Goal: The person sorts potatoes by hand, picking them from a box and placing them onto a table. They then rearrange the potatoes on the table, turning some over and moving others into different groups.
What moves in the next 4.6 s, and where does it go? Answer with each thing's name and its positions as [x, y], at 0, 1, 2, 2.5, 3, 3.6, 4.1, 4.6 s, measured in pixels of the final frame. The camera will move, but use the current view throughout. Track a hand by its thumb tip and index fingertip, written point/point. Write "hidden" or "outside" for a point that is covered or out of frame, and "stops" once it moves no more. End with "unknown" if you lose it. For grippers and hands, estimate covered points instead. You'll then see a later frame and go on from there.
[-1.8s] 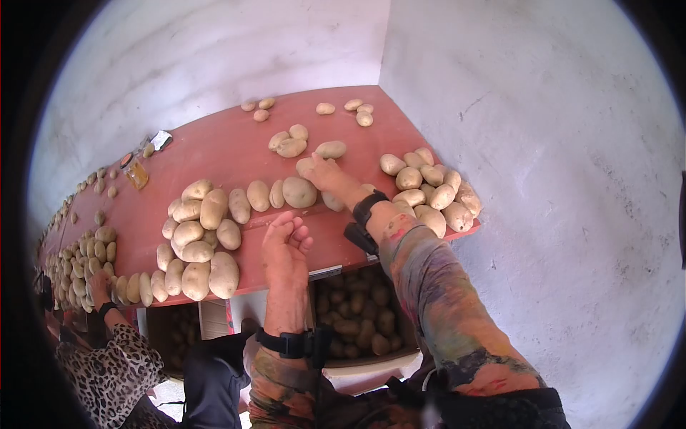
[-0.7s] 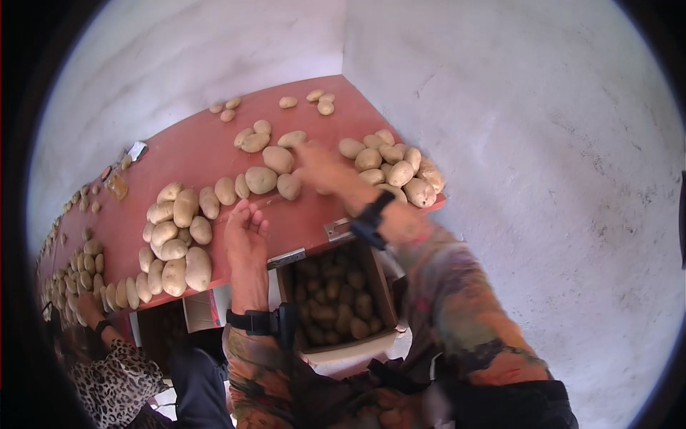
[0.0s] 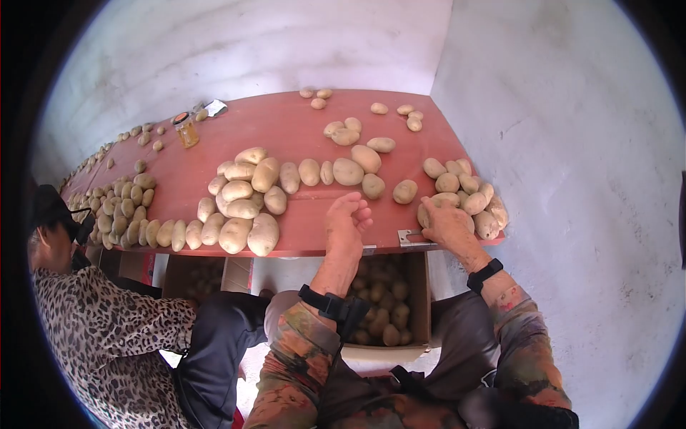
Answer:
large long potato: [428, 214] [301, 191] [303, 196] stops
tan oblong potato: [464, 222] [464, 222] [456, 220] [350, 228] [291, 231] [299, 234] [314, 234] [314, 234]
left hand: [354, 203]/[357, 194] [292, 195]/[292, 186] [254, 192]/[252, 183] [243, 193]/[238, 184] [241, 194]/[238, 184] [244, 193]/[242, 184] [266, 190]/[263, 180] [321, 194]/[320, 185]
right hand: [427, 231]/[427, 197] [297, 210]/[295, 199] [453, 236]/[460, 209] [350, 243]/[355, 213] [289, 254]/[290, 218] [288, 257]/[300, 221] [332, 271]/[329, 239] [419, 201]/[418, 186]

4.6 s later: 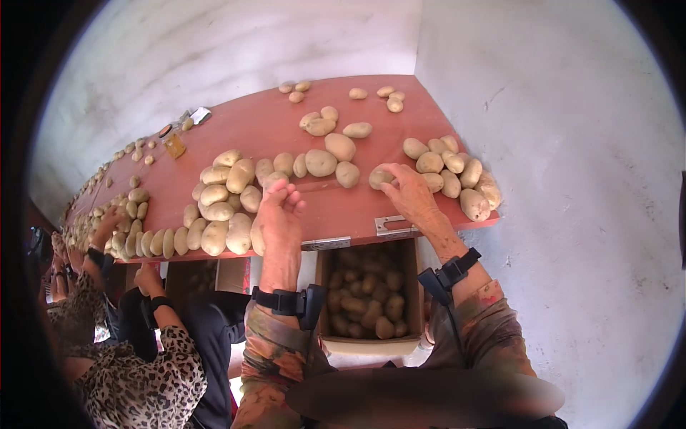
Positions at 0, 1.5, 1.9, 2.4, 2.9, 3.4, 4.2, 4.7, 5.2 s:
round greyish potato: [320, 162] [320, 162] [320, 162] [320, 162] [320, 162] [320, 162] [320, 162] [316, 166] [305, 187]
medium brown oval potato: [382, 178] [320, 207] [304, 220] [294, 226] stops
left hand: [281, 189]/[281, 181] [239, 195]/[238, 186] [246, 195]/[245, 187] [252, 193]/[251, 184] [253, 194]/[250, 185] [250, 195]/[246, 186] [248, 201]/[245, 192] [258, 195]/[257, 188] [248, 197]/[246, 189]
right hand: [387, 186]/[386, 170] [324, 217]/[315, 198] [312, 228]/[299, 209] [297, 236]/[301, 215] [297, 237]/[298, 215] [296, 237]/[297, 216] [325, 181]/[317, 158] [323, 179]/[314, 160] [311, 200]/[307, 176]

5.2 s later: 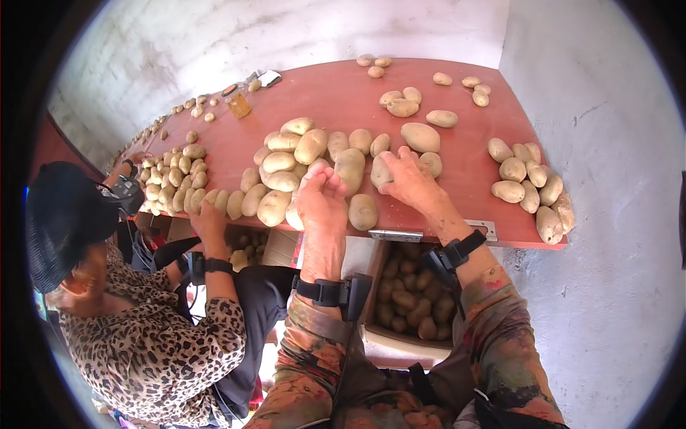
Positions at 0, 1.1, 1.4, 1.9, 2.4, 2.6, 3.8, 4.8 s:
large pinkish oval potato: [420, 137] [419, 137] [420, 137] [412, 138] [408, 144] [417, 141] [401, 141] [404, 141]
right hand: [388, 187]/[388, 160] [419, 146]/[424, 129] [425, 143]/[434, 117] [414, 144]/[424, 127] [405, 149]/[406, 127] [414, 139]/[424, 128] [408, 152]/[408, 125] [425, 181]/[433, 161]

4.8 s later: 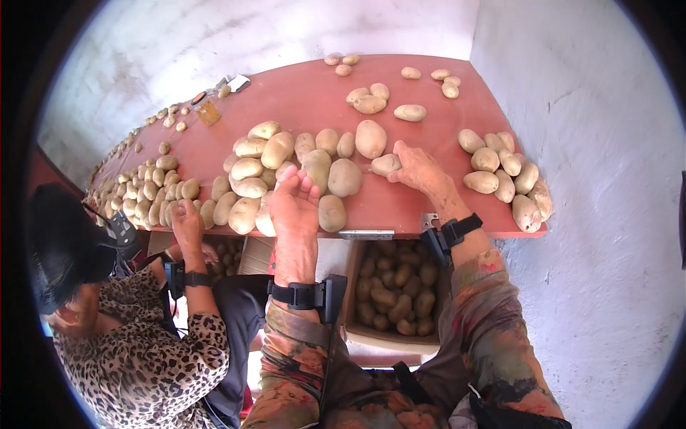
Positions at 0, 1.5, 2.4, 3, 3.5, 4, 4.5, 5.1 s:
tapered yellowish potato: [481, 182] [481, 182] [481, 182] [474, 187] [382, 210] [365, 212] [361, 216] [370, 211]
right hand: [394, 177]/[401, 157] [377, 180]/[384, 162] [425, 174]/[432, 152] [483, 190]/[486, 179] [385, 213]/[392, 206] [369, 215]/[367, 199] [365, 232]/[364, 202] [376, 237]/[380, 209]

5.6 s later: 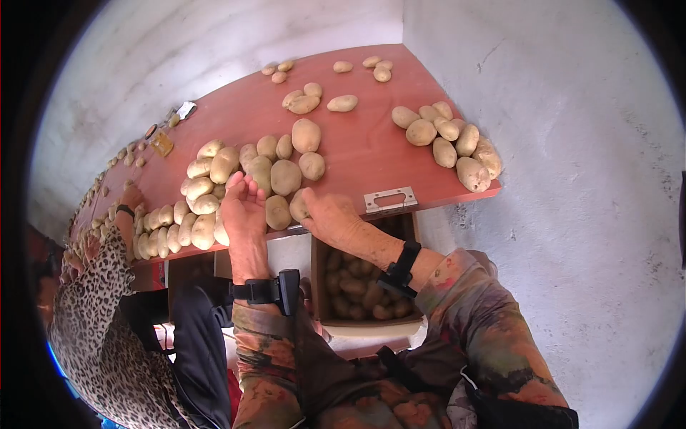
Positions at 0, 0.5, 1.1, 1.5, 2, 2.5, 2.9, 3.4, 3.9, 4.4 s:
broad round tan potato: [420, 132] [420, 132] [420, 132] [416, 130] [328, 200] [327, 196] [327, 197] stops
right hand: [309, 218]/[313, 200] [313, 223]/[317, 198] [405, 144]/[406, 123] [407, 137]/[407, 126] [328, 202]/[329, 179] [322, 205]/[326, 177] [325, 216]/[326, 175] [336, 204]/[336, 165] [462, 182]/[462, 151] [468, 181]/[466, 151]

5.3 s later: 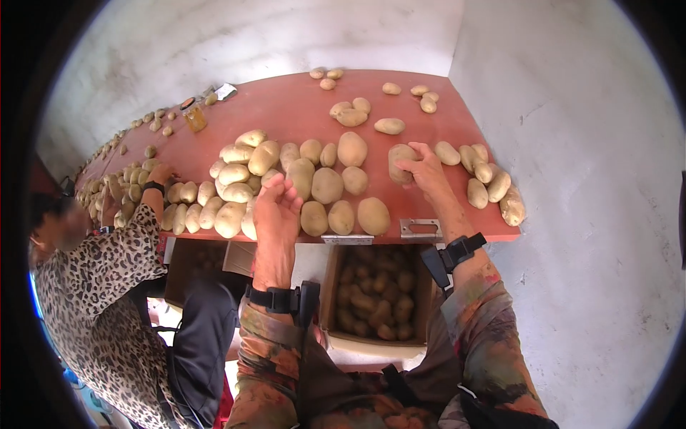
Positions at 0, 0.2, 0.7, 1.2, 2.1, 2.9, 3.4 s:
pinkish potato with dark spots: [403, 164] [388, 152] [379, 152] stops
small pale oval potato: [447, 153] [447, 153] [447, 153] [447, 153] [445, 152] [421, 142] [409, 150]
left hand: [279, 186]/[280, 176] [270, 187]/[269, 178] [288, 186]/[288, 179] [287, 188]/[286, 181] [290, 186]/[289, 178] [304, 183]/[303, 176] [299, 183]/[298, 176]
right hand: [400, 162]/[410, 146] [384, 150]/[394, 133] [378, 158]/[389, 138] [382, 158]/[392, 135] [457, 154]/[460, 137] [421, 143]/[429, 136] [418, 148]/[419, 140]

